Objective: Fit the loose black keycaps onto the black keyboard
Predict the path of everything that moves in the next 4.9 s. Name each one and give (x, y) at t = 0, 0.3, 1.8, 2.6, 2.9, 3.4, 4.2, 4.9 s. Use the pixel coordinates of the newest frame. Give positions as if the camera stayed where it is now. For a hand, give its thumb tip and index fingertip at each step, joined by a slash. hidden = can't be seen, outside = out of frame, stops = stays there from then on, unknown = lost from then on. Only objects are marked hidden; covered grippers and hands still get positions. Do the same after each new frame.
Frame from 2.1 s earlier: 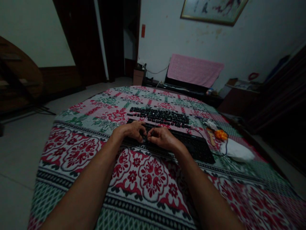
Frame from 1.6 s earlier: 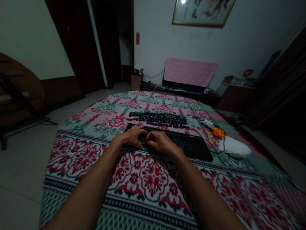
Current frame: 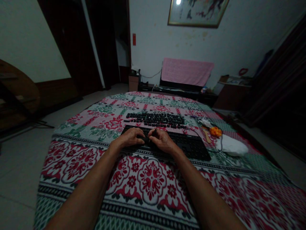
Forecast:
small black prying tool: (153, 134) (152, 134) (162, 132) stops
long black keycap: (145, 142) (146, 140) (139, 123) stops
left hand: (143, 142)/(146, 139) (144, 141)/(147, 140) (133, 125)/(134, 124) (131, 124)/(132, 124) (128, 124)/(129, 125) unknown
right hand: (150, 137)/(149, 136) (151, 138)/(149, 136) (158, 133)/(157, 132) stops

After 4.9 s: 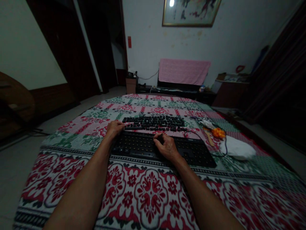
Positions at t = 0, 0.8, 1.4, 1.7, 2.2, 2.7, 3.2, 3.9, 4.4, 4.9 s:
small black prying tool: (160, 137) (156, 137) (147, 138) (149, 138) (137, 137) (125, 135) (125, 139) (125, 143) stops
left hand: (124, 127)/(124, 126) (124, 133)/(123, 132) (125, 133)/(124, 134) (126, 134)/(125, 132) (137, 143)/(140, 136) (132, 142)/(130, 140) (130, 147)/(130, 143) (129, 154)/(129, 149) stops
right hand: (156, 140)/(155, 138) (151, 141)/(151, 137) (142, 141)/(143, 138) (143, 141)/(145, 139) (134, 143)/(133, 144) (140, 143)/(137, 138) stops

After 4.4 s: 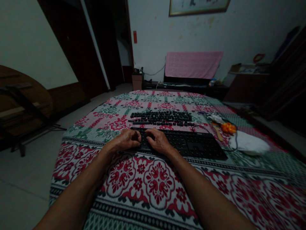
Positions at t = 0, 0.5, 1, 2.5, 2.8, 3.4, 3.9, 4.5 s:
left hand: (139, 144)/(139, 142) (140, 146)/(138, 142) (135, 145)/(136, 140) (138, 145)/(137, 142) (137, 144)/(136, 140) (138, 139)/(139, 135) stops
right hand: (148, 138)/(144, 133) (148, 138)/(144, 133) (148, 138)/(145, 134) (151, 156)/(142, 142) (152, 149)/(143, 147) (152, 145)/(143, 143) (146, 147)/(144, 141) (145, 145)/(145, 139)

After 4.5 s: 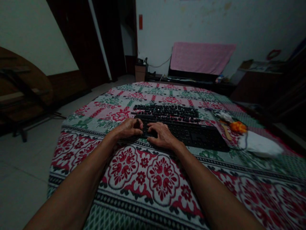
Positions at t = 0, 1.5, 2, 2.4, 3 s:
left hand: (142, 133)/(141, 130) (142, 133)/(141, 129) (143, 132)/(142, 129) (145, 127)/(141, 123) (147, 131)/(146, 128)

